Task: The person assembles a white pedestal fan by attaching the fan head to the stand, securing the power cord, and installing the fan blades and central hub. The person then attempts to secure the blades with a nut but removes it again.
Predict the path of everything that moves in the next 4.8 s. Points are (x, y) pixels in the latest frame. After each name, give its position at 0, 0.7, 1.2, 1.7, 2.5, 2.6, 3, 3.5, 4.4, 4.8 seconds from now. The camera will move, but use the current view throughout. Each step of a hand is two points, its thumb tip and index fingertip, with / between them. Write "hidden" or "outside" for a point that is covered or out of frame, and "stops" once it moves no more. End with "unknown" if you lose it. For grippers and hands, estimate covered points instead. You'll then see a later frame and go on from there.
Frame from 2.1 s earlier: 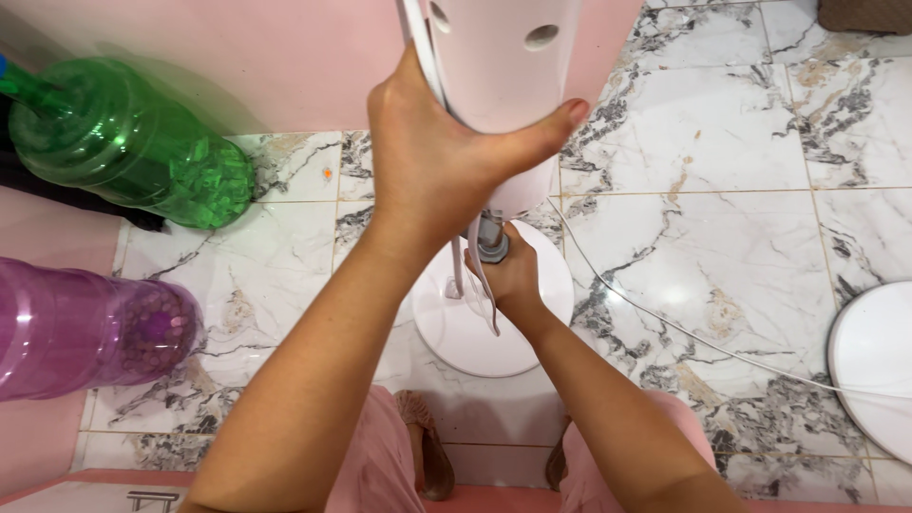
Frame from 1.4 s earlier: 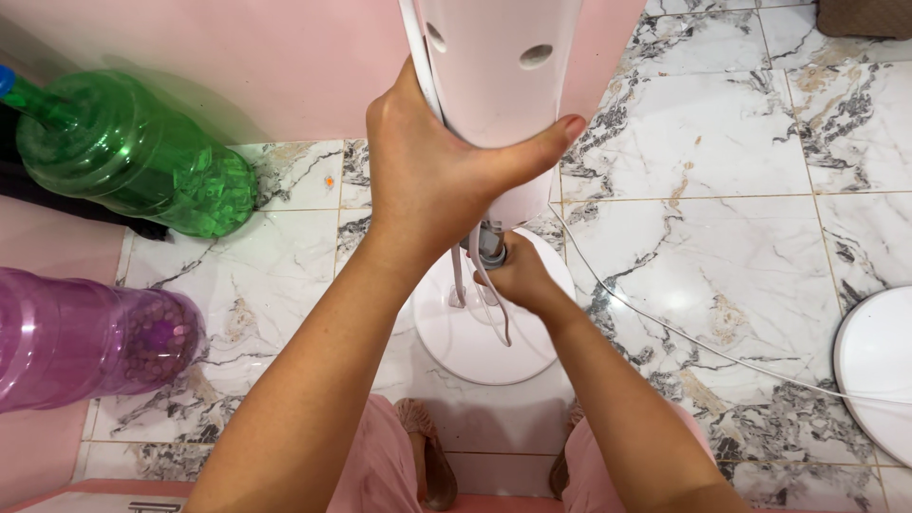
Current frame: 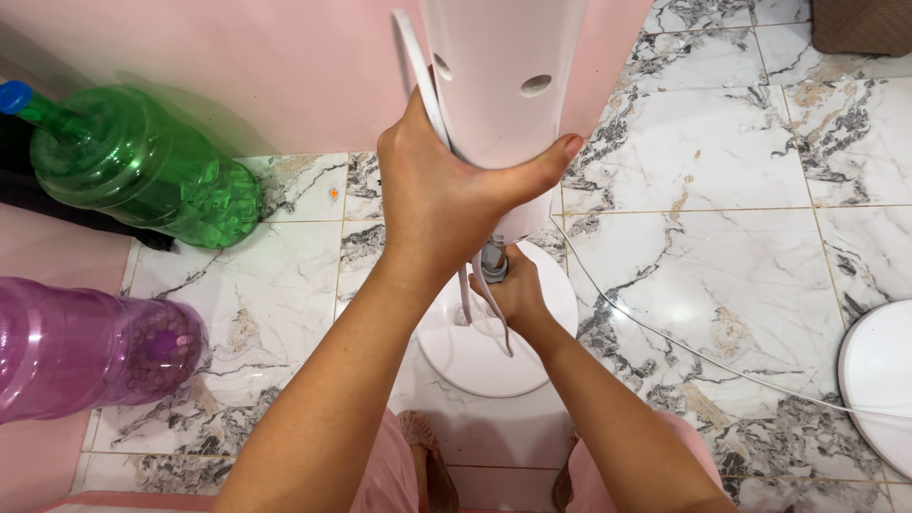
white pedestal fan: (502, 131) (491, 135) (496, 133) (486, 135) (474, 165) (468, 165) (456, 161) (439, 176) (421, 199) (446, 140)
white power cord: (437, 121) (425, 125) (425, 122) (418, 126) (395, 280) (389, 268) (404, 273) (402, 279) (416, 269) (428, 148)
left hand: (572, 143)/(504, 92) (561, 147)/(498, 97) (559, 142)/(489, 92) (554, 140)/(477, 97) (368, 204)/(400, 191) (440, 243)/(425, 212) (476, 256)/(441, 237) (470, 260)/(440, 249) (509, 256)/(420, 208) (541, 144)/(436, 93)
right hand: (472, 278)/(485, 261) (461, 290)/(477, 261) (460, 279)/(479, 261) (457, 270)/(480, 256) (451, 279)/(472, 252) (451, 275)/(465, 249) (449, 273)/(470, 260) (448, 279)/(467, 262) (455, 283)/(451, 277) (463, 257)/(474, 256)

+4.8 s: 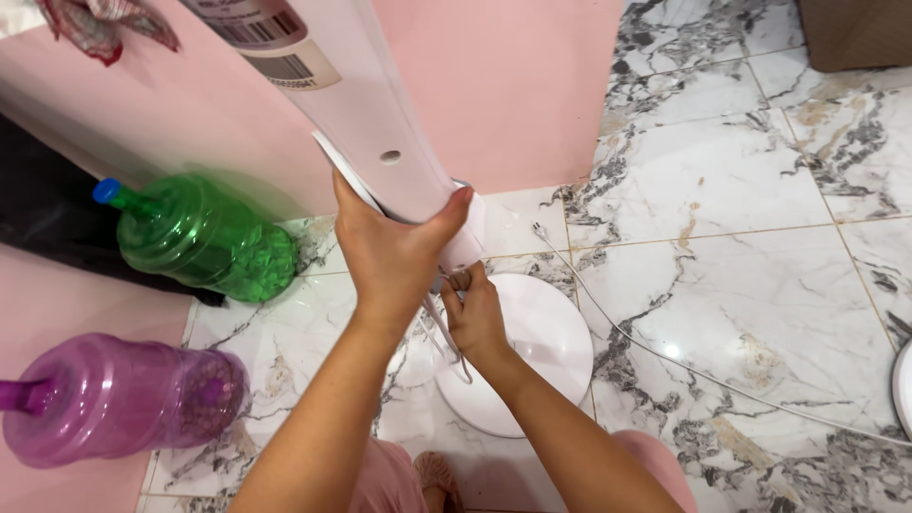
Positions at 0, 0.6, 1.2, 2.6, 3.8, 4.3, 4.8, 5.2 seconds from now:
white pedestal fan: (410, 178) (414, 173) (409, 173) (401, 186) (292, 162) stops
white power cord: (363, 197) (374, 186) (380, 205) (380, 268) (362, 262) (361, 267) (372, 266) (387, 270)
left hand: (467, 190)/(374, 147) (468, 194)/(396, 143) (443, 190)/(401, 154) (427, 260)/(379, 198) (397, 266)/(422, 242) (399, 268)/(429, 241) (406, 264)/(439, 258) (418, 271)/(431, 250)
right hand: (443, 281)/(456, 279) (445, 271)/(462, 273) (436, 272)/(448, 262) (455, 293)/(461, 237) (455, 271)/(509, 218) (472, 294)/(485, 240) (412, 261)/(477, 183) (430, 238)/(505, 158)

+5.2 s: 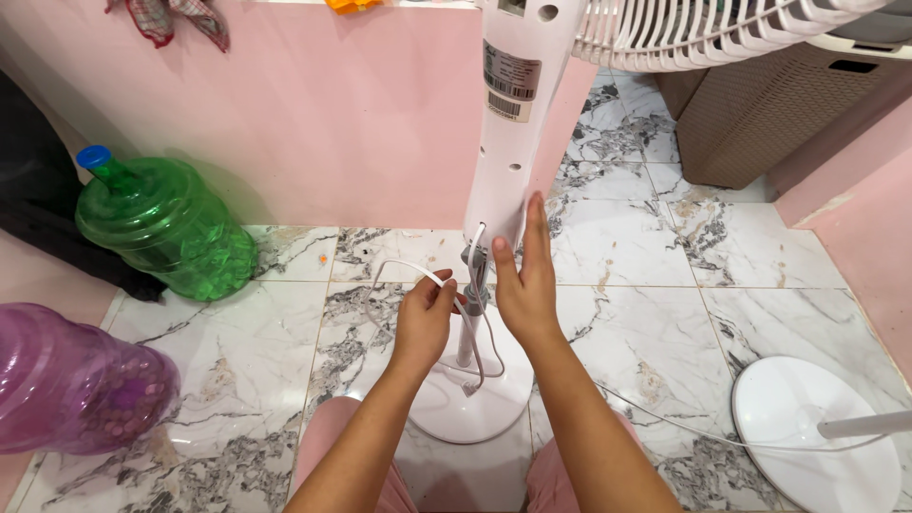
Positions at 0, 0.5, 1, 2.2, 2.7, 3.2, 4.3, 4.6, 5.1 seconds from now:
white pedestal fan: (504, 171) (504, 171) (504, 171) (504, 171) (504, 171) (647, 99) (681, 67) (656, 76) (674, 79)
white power cord: (435, 279) (465, 236) (492, 111) (503, 350) (491, 362) (515, 390) stops
left hand: (453, 283)/(452, 274) (476, 257)/(469, 247) (478, 222)/(478, 239) (517, 238)/(490, 213) (520, 216)/(470, 163) (551, 198)/(466, 116) (659, 163)/outside (644, 180)/(512, 11) (608, 201)/(485, 17)
right hand: (500, 242)/(535, 203) (488, 294)/(476, 292) (527, 273)/(526, 277) (506, 385)/(509, 382) (501, 397)/(504, 396) (531, 339)/(521, 332) (668, 184)/(698, 114) (655, 199)/(678, 127) (713, 251)/(713, 156)

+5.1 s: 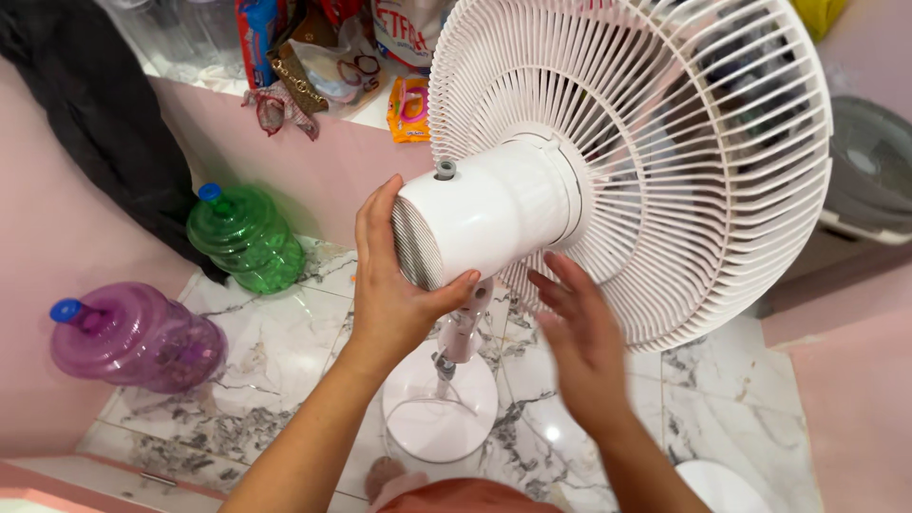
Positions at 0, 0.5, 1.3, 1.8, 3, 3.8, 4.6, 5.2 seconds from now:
white pedestal fan: (530, 207) (533, 222) (582, 256) (576, 246) (679, 201) (679, 201) (599, 232) (559, 240)
left hand: (473, 277)/(393, 179) (481, 294)/(393, 207) (482, 300)/(378, 228) (480, 294)/(375, 219) (844, 219)/(676, 140) outside (834, 392)/(904, 473) (800, 402)/(855, 493)
right hand: (544, 318)/(558, 256) (695, 207)/(814, 133) (768, 214)/(874, 107) (767, 224)/(876, 110) outside/(808, 94) (809, 74)/(741, 95) (655, 154)/(618, 174) (626, 177)/(620, 200)

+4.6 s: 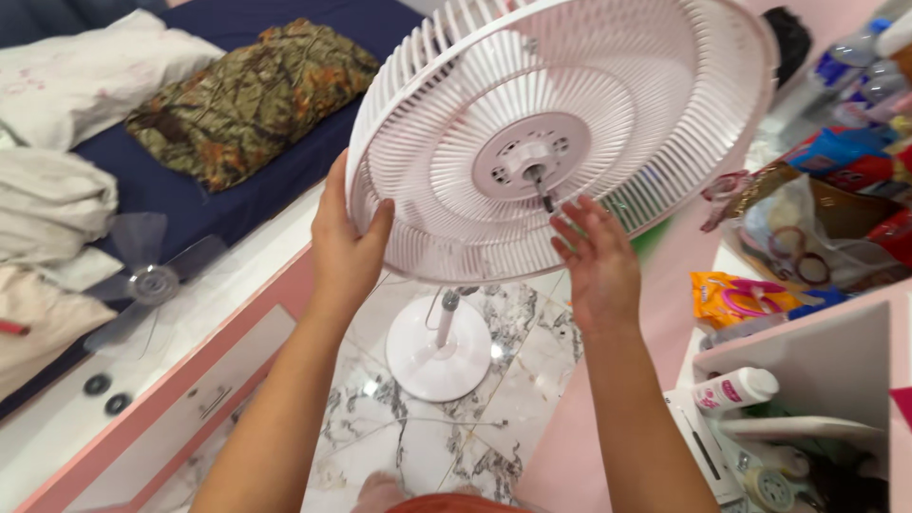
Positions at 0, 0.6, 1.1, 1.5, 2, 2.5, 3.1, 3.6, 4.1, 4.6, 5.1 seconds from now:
white pedestal fan: (530, 164) (535, 166) (535, 179) (494, 144) (467, 126) (451, 124) (444, 132) (433, 127) (415, 199) stops
left hand: (388, 205)/(351, 153) (391, 196)/(354, 146) (378, 200)/(353, 155) (352, 168)/(272, 115) (385, 172)/(364, 140) (455, 137)/(462, 148) (457, 142)/(459, 154) (445, 141)/(453, 146) (324, 272)/(335, 247) outside/(170, 458) outside
right hand: (595, 219)/(581, 200) (571, 186)/(552, 177) (556, 192)/(550, 187) (524, 173)/(518, 154) (499, 152)/(496, 142) (490, 144)/(482, 147) (483, 146)/(477, 151) (495, 133)/(476, 146) (476, 182)/(437, 195) (323, 286)/(274, 324) (202, 347)/(160, 395)

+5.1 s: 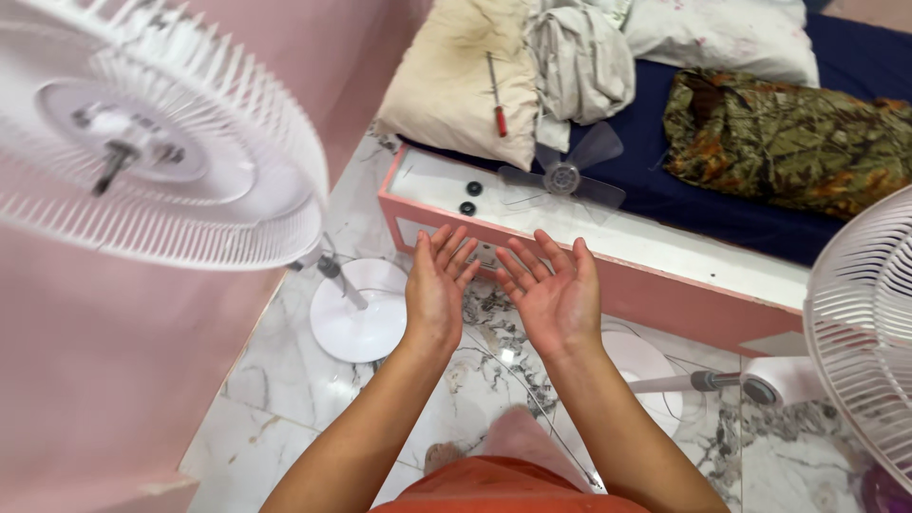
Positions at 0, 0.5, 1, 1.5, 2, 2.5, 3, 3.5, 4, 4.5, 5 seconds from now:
clear plastic fan blade: (563, 178) (563, 178) (563, 178) (565, 201) (558, 224) (565, 212) (611, 207) (625, 214) (597, 265) (600, 377) (667, 456)
left hand: (419, 238)/(450, 226) (512, 166)/(526, 175) (551, 161)/(557, 173) (574, 191)/(572, 192) (566, 204)/(562, 199) (570, 180)/(569, 185) (616, 169)/(615, 178) (640, 176)/(638, 187) (614, 210)/(612, 221) (616, 325)/(620, 331) (623, 373)/(640, 365)
right hand: (581, 242)/(534, 234) (653, 199)/(608, 191) (664, 177)/(628, 176) (655, 165)/(625, 164) (641, 174)/(617, 174) (651, 189)/(629, 191) (656, 216)/(652, 220) (634, 232)/(650, 236) (586, 291)/(616, 300) (580, 397)/(603, 406) (641, 483)/(645, 489)

